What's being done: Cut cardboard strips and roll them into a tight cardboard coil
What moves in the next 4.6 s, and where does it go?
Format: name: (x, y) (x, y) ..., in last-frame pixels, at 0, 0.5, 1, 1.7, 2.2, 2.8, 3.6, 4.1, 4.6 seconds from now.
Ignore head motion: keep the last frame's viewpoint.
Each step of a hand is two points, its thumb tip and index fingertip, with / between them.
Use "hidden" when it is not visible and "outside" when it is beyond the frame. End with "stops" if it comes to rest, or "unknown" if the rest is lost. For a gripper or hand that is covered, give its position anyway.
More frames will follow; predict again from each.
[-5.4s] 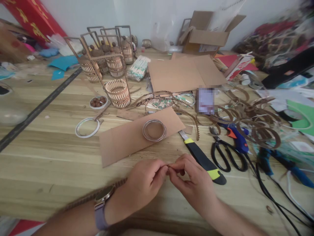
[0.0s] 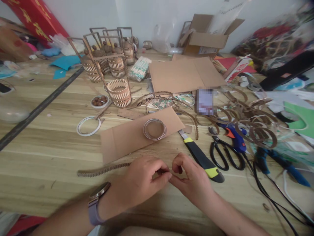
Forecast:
corrugated cardboard strip: (118, 167) (118, 178) (116, 177) (117, 177) (168, 172) (93, 179) (101, 172) (105, 178) (107, 171)
left hand: (167, 173)/(167, 176) (165, 164)/(167, 171) (164, 164)/(165, 170) (165, 166)/(165, 175) (169, 172)/(163, 180) (167, 164)/(162, 175) (172, 175)/(165, 178) (164, 173)/(163, 177) (166, 169)/(161, 174)
right hand: (168, 167)/(176, 175) (169, 165)/(159, 160) (170, 164)/(164, 164) (167, 164)/(181, 176) (164, 171)/(175, 181) (166, 168)/(165, 170) (169, 172)/(167, 174) (167, 171)/(163, 170) (168, 169)/(163, 169)

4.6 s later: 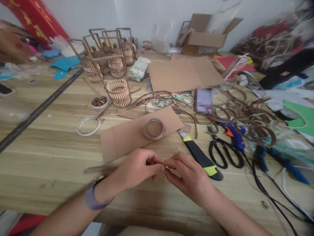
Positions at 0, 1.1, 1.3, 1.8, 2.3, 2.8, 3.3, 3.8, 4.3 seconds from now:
corrugated cardboard strip: (107, 170) (111, 173) (110, 175) (99, 169) (108, 174) (166, 167) (113, 168) (167, 167) (103, 166)

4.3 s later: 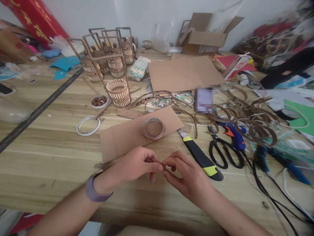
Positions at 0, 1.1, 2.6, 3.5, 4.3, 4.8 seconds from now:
corrugated cardboard strip: (103, 166) (107, 171) (109, 172) (111, 174) (112, 174) (169, 169)

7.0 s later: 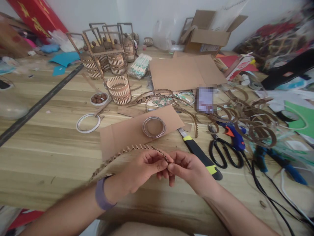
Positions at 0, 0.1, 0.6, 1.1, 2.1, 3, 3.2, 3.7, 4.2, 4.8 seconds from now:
corrugated cardboard strip: (135, 148) (140, 149) (190, 158) (192, 163) (200, 157) (139, 170) (134, 180) (166, 169) (157, 165) (169, 165)
left hand: (172, 161)/(171, 165) (172, 162)/(167, 165) (175, 168)/(163, 176) (173, 168)/(163, 175) (172, 166)/(168, 175) (164, 152)/(161, 165) (168, 162)/(164, 169) (172, 173)/(161, 178) (166, 168)/(159, 175) (174, 166)/(165, 175)

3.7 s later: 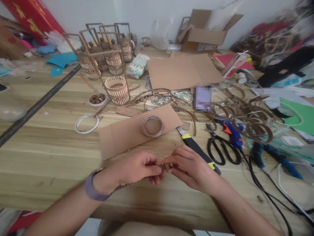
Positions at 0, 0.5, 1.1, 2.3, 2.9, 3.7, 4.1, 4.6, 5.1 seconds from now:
corrugated cardboard strip: (165, 167) (156, 163) (168, 163) (169, 168) (154, 161) (167, 165) (159, 160) (156, 164) (166, 162)
left hand: (170, 171)/(160, 176) (165, 166)/(158, 173) (172, 164)/(164, 173) (169, 169)/(160, 173) (165, 164)/(157, 171) (163, 163)/(160, 173) (166, 165)/(158, 171) (164, 167)/(157, 174) (162, 158)/(155, 171)
right hand: (168, 167)/(162, 164) (163, 164)/(163, 165) (168, 164)/(165, 163) (164, 168)/(159, 163) (166, 161)/(160, 161) (169, 163)/(165, 162) (166, 162)/(163, 162) (164, 165)/(161, 163) (168, 160)/(165, 159)

